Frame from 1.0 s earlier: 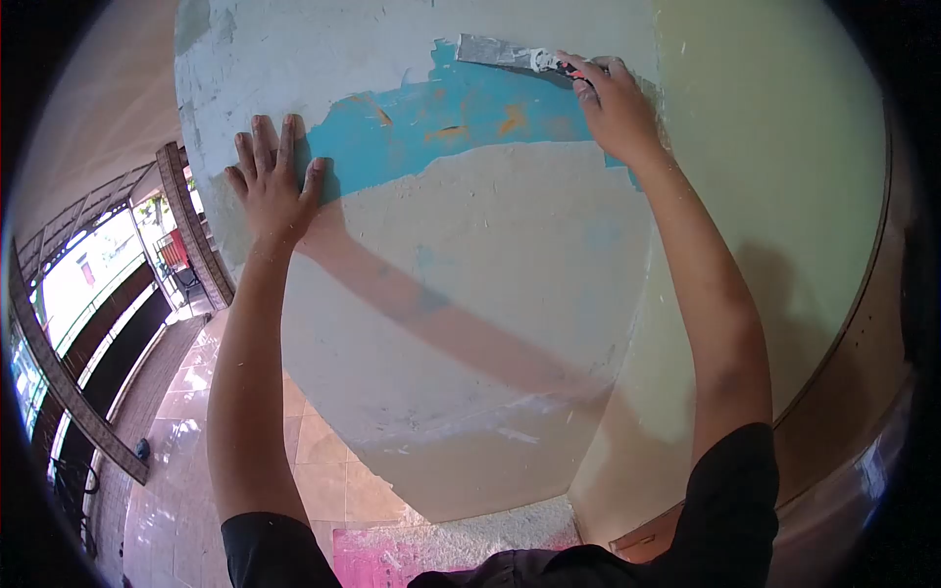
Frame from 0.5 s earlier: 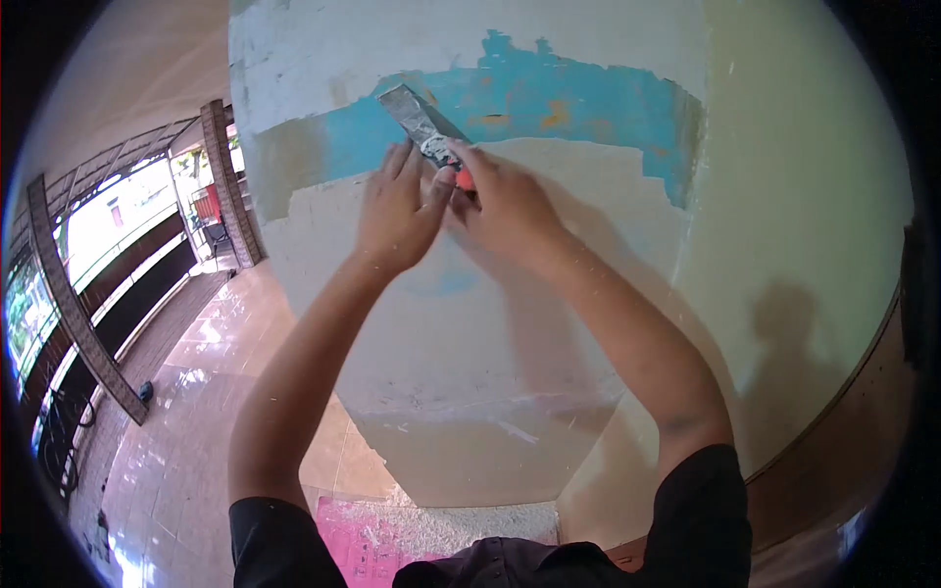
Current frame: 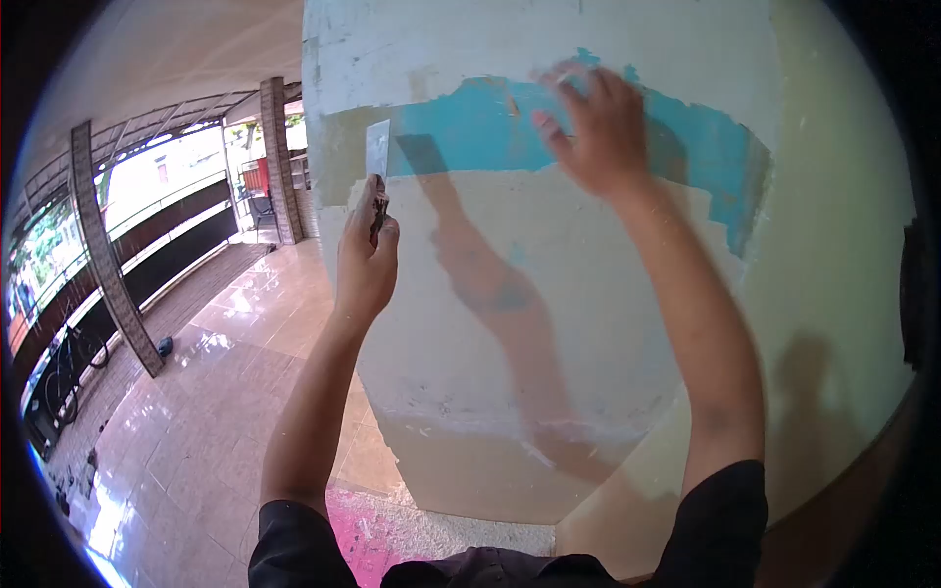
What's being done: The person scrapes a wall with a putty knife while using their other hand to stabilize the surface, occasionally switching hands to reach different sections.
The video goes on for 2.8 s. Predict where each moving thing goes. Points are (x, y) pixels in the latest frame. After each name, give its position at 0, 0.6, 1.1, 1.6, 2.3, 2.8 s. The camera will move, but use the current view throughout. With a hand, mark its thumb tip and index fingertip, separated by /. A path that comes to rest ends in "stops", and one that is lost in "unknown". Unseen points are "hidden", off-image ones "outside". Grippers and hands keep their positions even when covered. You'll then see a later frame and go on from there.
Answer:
metal putty knife with red and black handle: (378, 178) (322, 165) (308, 142) (303, 105) (300, 68) (299, 43)
left hand: (386, 225)/(371, 182) (322, 198)/(318, 161) (308, 176)/(307, 143) (301, 138)/(302, 108) (295, 43)/(303, 37) (298, 59)/(304, 31)
right hand: (541, 114)/(538, 76) (558, 75)/(563, 40) stops

